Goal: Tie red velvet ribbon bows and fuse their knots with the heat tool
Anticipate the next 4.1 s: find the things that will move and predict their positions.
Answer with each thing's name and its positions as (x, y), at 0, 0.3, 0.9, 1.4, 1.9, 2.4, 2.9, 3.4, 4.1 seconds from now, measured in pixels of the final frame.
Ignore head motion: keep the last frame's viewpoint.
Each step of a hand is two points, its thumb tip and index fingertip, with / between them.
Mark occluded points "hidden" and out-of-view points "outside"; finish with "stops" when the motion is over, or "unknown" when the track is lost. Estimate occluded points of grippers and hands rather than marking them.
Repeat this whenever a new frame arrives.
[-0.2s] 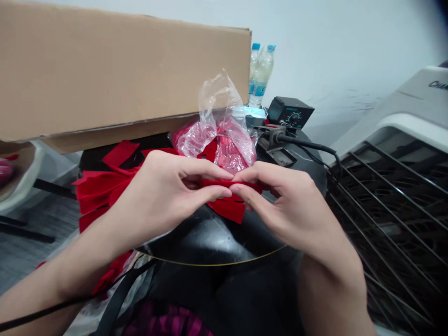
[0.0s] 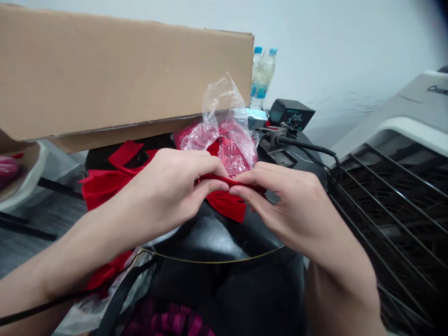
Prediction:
red velvet bow: (223, 202) (209, 194) (226, 154) (231, 196) (232, 197) (227, 200) (233, 202) (236, 202) (237, 199)
short red velvet ribbon strip: (230, 182) (260, 179) (310, 188) (262, 196) (269, 206) (291, 200) (232, 194) stops
left hand: (227, 182)/(229, 188) (211, 201)/(208, 188) (221, 137)/(217, 155) (236, 205)/(235, 197) (242, 187)/(237, 210) (231, 188)/(231, 213) (242, 195)/(237, 205) (239, 193)/(235, 203) (240, 189)/(231, 185)
right hand: (233, 188)/(228, 191) (265, 186)/(262, 189) (308, 216)/(305, 230) (268, 207)/(264, 214) (279, 213)/(273, 215) (299, 215)/(293, 217) (234, 204)/(232, 216) (235, 205)/(231, 209) (240, 206)/(239, 211)

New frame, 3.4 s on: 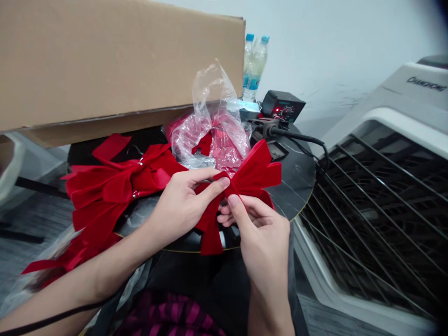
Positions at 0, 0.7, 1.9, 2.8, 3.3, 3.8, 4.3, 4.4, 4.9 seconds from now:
red velvet bow: (230, 191) (231, 188) (239, 201) (257, 181) (220, 236) (215, 232) (210, 237) stops
short red velvet ribbon strip: (227, 184) (226, 185) (238, 203) (239, 199) (224, 225) (220, 221) (216, 221) (215, 219) (208, 228)
left hand: (232, 182)/(228, 192) (233, 178)/(224, 174) (238, 197)/(227, 189) (230, 199)/(222, 201) (227, 237)/(221, 221) (222, 239)/(211, 219) (222, 233)/(216, 194) (220, 234)/(216, 193) (219, 249)/(225, 188)
right hand: (229, 194)/(225, 199) (233, 195)/(233, 200) (238, 210)/(245, 215) (253, 209)/(248, 198) (257, 257)/(227, 243) (268, 264)/(223, 252) (237, 230)/(225, 231) (235, 227)/(226, 230) (223, 229)/(215, 227)

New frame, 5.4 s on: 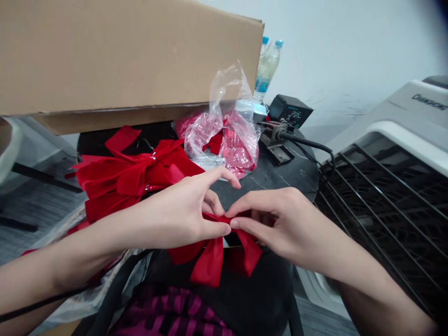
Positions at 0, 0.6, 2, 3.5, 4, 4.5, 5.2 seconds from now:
red velvet bow: (223, 237) (225, 208) (214, 161) (201, 196) (212, 202) (221, 201) (232, 184)
short red velvet ribbon strip: (225, 219) (229, 201) hidden hidden hidden hidden hidden
left hand: (240, 232)/(240, 191) (235, 214)/(233, 192) (221, 151)/(204, 128) (201, 198)/(199, 163) (218, 208)/(212, 179) (223, 195)/(226, 195) (233, 183)/(236, 180)
right hand: (232, 221)/(225, 222) (247, 218)/(243, 216) (233, 288)/(243, 309) (258, 217)/(258, 229) unknown

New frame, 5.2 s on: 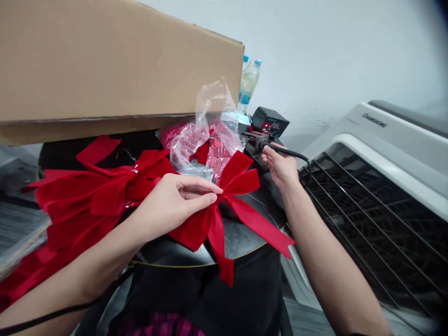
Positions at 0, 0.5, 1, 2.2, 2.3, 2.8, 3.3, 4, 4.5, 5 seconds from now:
red velvet bow: (221, 198) (212, 201) (207, 200) stops
black soldering iron heat tool: (272, 147) (319, 169) (263, 217) (244, 214) (243, 214) (244, 213) (244, 217) (244, 217) (243, 216) (258, 215)
left hand: (221, 197)/(224, 193) (214, 197)/(216, 192) (209, 196)/(213, 191) (210, 200)/(215, 191) (210, 200)/(215, 191) (209, 200)/(215, 191) stops
right hand: (264, 147)/(271, 144) (326, 170)/(332, 173) (273, 212)/(275, 214) (251, 209)/(254, 210) (251, 208)/(252, 210) (248, 208)/(252, 211) (251, 216)/(254, 215) (245, 213)/(251, 214) (243, 212)/(248, 213) (275, 211)/(274, 214)

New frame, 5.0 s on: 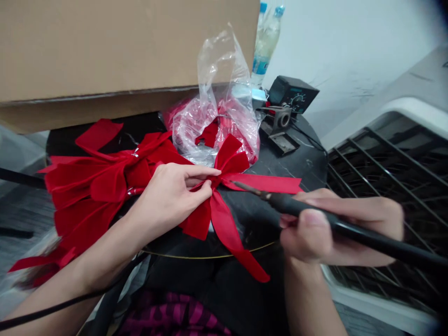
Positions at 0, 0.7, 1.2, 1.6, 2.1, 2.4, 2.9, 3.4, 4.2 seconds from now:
red velvet bow: (215, 187) (216, 186) (215, 188) (216, 188) (221, 190) (223, 192) (219, 203) (224, 202) (218, 209)
black soldering iron heat tool: (298, 208) (335, 123) (297, 117) (292, 116) stops
left hand: (216, 183)/(223, 172) (216, 186)/(221, 176) (216, 188)/(222, 177) (216, 187)/(224, 177) (221, 190)/(216, 175) (222, 188)/(219, 172) (220, 188)/(222, 171) (211, 166)/(231, 168) (218, 197)/(218, 193)
right hand: (308, 200)/(306, 204) (330, 119)/(343, 123) (290, 120)/(298, 116) (284, 119)/(291, 115) (285, 126)/(290, 141) (304, 154)/(302, 151) (235, 201)/(221, 186) (252, 198)/(232, 182) (246, 211)/(242, 222)

